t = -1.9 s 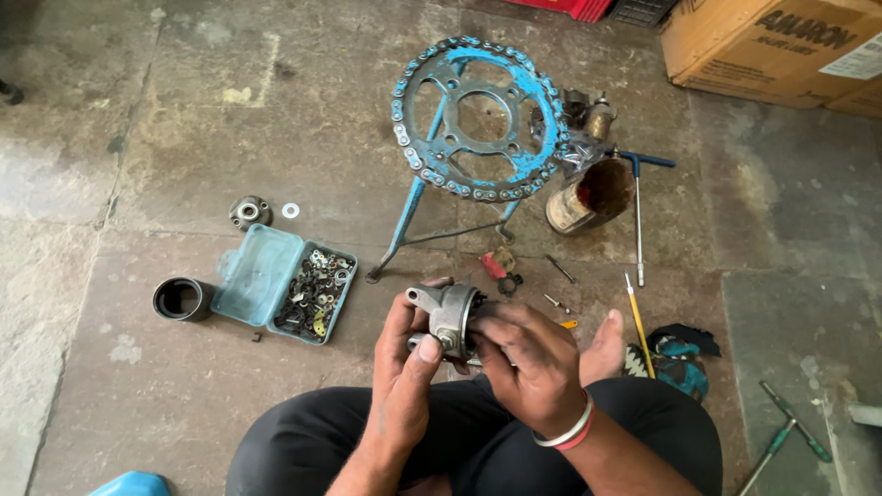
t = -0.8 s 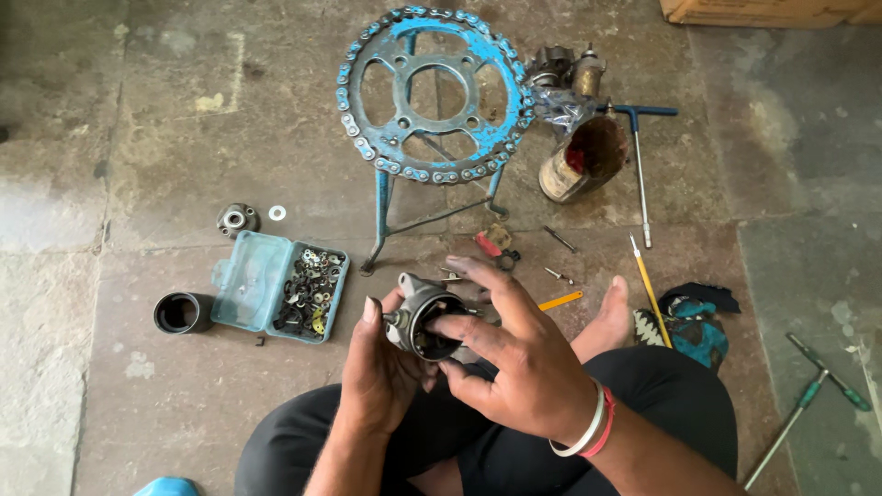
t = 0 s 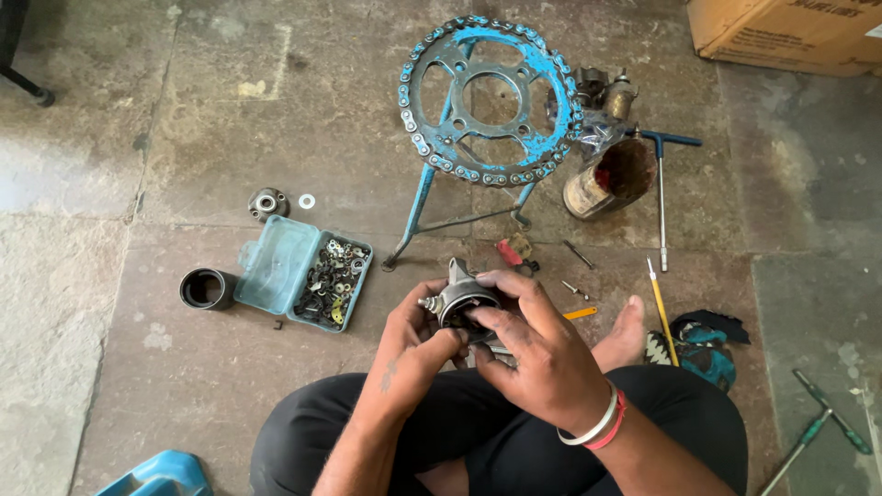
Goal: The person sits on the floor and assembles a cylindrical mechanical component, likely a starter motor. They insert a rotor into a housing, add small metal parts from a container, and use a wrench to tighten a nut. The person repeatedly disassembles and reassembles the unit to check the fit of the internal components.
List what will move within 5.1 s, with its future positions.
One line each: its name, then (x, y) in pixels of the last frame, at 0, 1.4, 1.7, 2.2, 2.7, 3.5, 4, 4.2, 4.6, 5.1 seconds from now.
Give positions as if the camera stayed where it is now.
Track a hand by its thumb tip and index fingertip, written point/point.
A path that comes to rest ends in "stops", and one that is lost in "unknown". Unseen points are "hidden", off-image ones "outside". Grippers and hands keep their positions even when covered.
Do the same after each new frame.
left hand: (460, 333)/(462, 288) (465, 327)/(465, 291) (465, 328)/(463, 286) (465, 337)/(461, 278) (462, 333)/(468, 289) (450, 313)/(462, 296) (451, 310)/(460, 295) (456, 323)/(459, 294) (461, 329)/(457, 285) (459, 354)/(446, 281)
right hand: (475, 354)/(474, 311) (477, 357)/(466, 321) (480, 349)/(470, 313) (487, 341)/(470, 313) (469, 349)/(470, 314) (463, 354)/(456, 312) (466, 356)/(455, 325) (477, 341)/(463, 313) (476, 333)/(476, 308) (474, 336)/(480, 306)

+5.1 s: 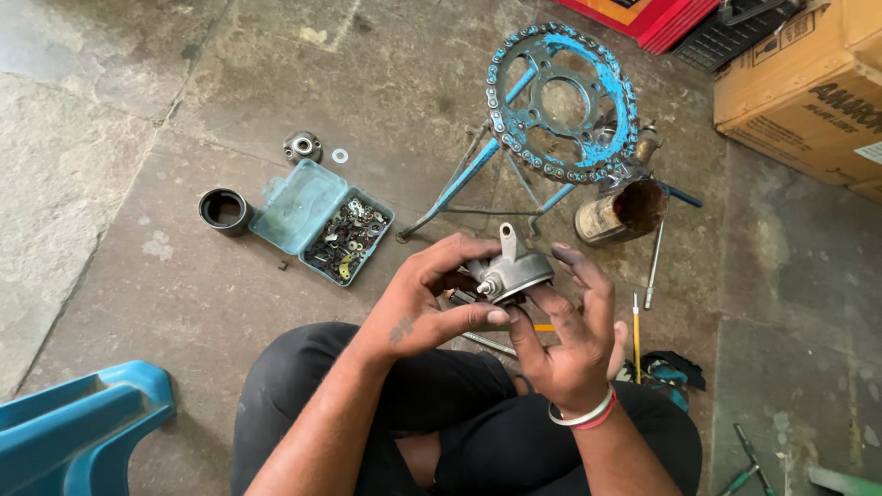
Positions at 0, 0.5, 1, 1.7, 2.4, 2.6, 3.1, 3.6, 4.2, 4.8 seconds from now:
left hand: (497, 320)/(499, 252) (495, 310)/(496, 244) (504, 300)/(493, 237) (490, 276)/(491, 245) (499, 297)/(496, 242) (497, 297)/(490, 240) (502, 301)/(492, 244) (500, 303)/(491, 244) (509, 310)/(499, 252) (500, 305)/(496, 248)
right hand: (509, 309)/(525, 282) (508, 307)/(525, 284) (530, 282)/(537, 279) (518, 296)/(525, 264) (524, 291)/(527, 270) (530, 289)/(535, 267) (525, 288)/(535, 275) (539, 288)/(548, 273) (535, 288)/(539, 275) (531, 299)/(532, 272)

